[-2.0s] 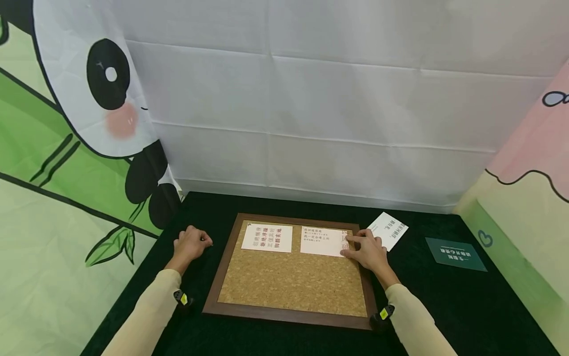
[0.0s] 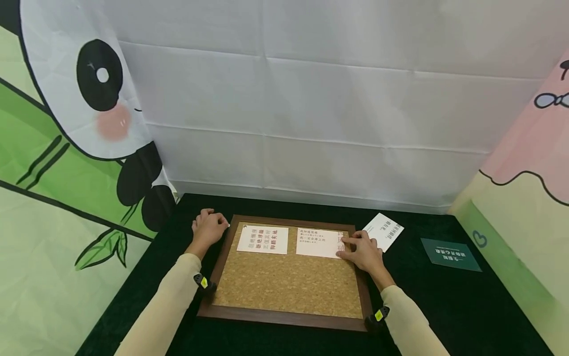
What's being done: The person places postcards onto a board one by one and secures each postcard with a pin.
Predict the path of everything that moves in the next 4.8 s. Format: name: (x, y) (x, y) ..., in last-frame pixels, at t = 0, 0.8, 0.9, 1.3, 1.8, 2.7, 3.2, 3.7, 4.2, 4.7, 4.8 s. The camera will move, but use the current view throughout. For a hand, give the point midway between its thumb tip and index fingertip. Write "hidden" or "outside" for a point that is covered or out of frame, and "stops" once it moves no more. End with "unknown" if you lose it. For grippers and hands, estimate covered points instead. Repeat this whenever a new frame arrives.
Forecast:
small white push pin: (229, 225) (274, 216) (278, 217) (292, 221) (300, 228) (300, 229) hidden hidden hidden hidden hidden
left hand: (219, 225) (264, 217) (268, 217) (283, 219) (290, 226) stops
right hand: (332, 244) (332, 244) (331, 244) (332, 244) (332, 243) (332, 244) (332, 243) (361, 236) (378, 239) (384, 243) (385, 243)

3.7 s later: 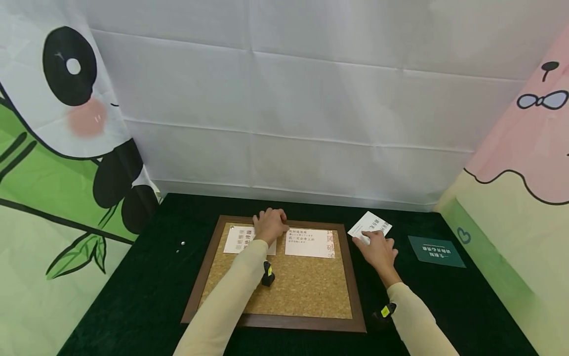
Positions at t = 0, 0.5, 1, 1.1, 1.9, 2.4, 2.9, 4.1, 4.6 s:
white postcard with dark text: (370, 228) (370, 230) (373, 233) (373, 233) (372, 235) (372, 239) (372, 240) (378, 239) (379, 238)
right hand: (350, 235) (367, 238) (373, 242) (374, 242) (375, 246) (379, 248) (382, 251) (388, 251) (392, 246)

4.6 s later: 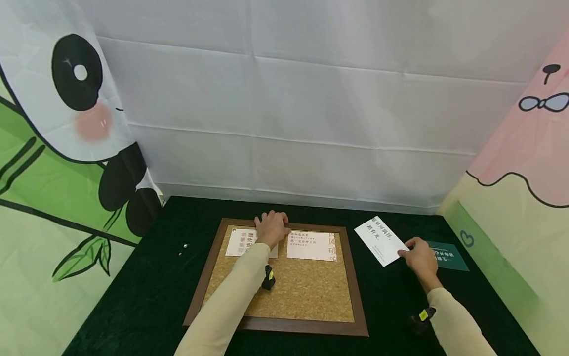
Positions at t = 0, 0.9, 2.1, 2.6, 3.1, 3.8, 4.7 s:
white postcard with dark text: (381, 240) (383, 238) (360, 225) (333, 228) (305, 236) (261, 267) (246, 284)
left hand: (281, 227) (281, 227) (257, 218) (234, 216) (207, 220) (183, 225) (177, 229)
right hand: (395, 248) (401, 238) (378, 223) (352, 224) (323, 230) (281, 253) (266, 267)

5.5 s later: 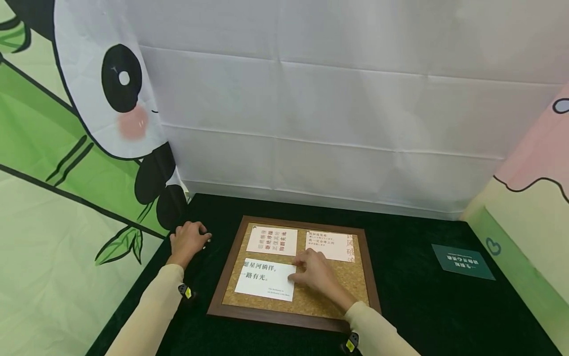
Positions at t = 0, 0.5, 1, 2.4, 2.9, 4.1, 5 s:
left hand: (200, 233) (200, 239) (199, 238) (202, 239) (206, 239) (234, 250) (236, 258)

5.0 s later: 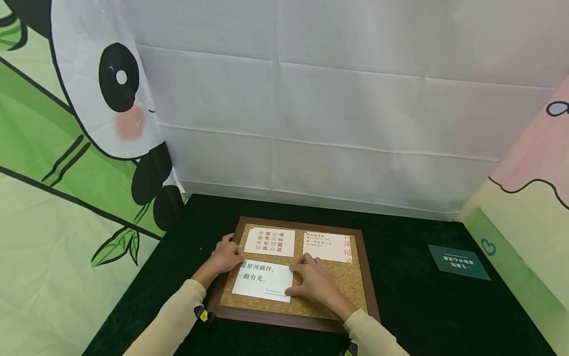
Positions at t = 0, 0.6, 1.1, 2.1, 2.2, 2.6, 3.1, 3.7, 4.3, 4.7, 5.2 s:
dark teal postcard: (459, 262) (459, 262) (459, 262) (459, 262) (459, 262) (459, 261) (456, 262) (455, 263) (454, 261) (447, 259) (436, 258)
right hand: (279, 279) (280, 279) (280, 276) (423, 248) (430, 252) (438, 264) (438, 264) (443, 271) (452, 271) (448, 269) (441, 267)

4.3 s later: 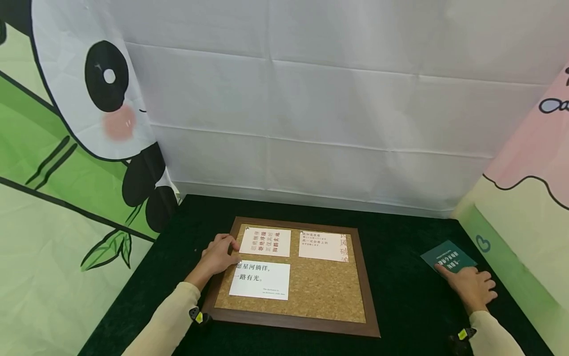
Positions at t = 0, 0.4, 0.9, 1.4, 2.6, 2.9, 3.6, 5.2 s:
dark teal postcard: (449, 259) (442, 257) (432, 257) (429, 259) (421, 257) (418, 256) (417, 255) (346, 259)
right hand: (448, 268) (444, 266) (437, 265) (439, 264) (433, 261) (434, 257) (438, 252) (365, 246)

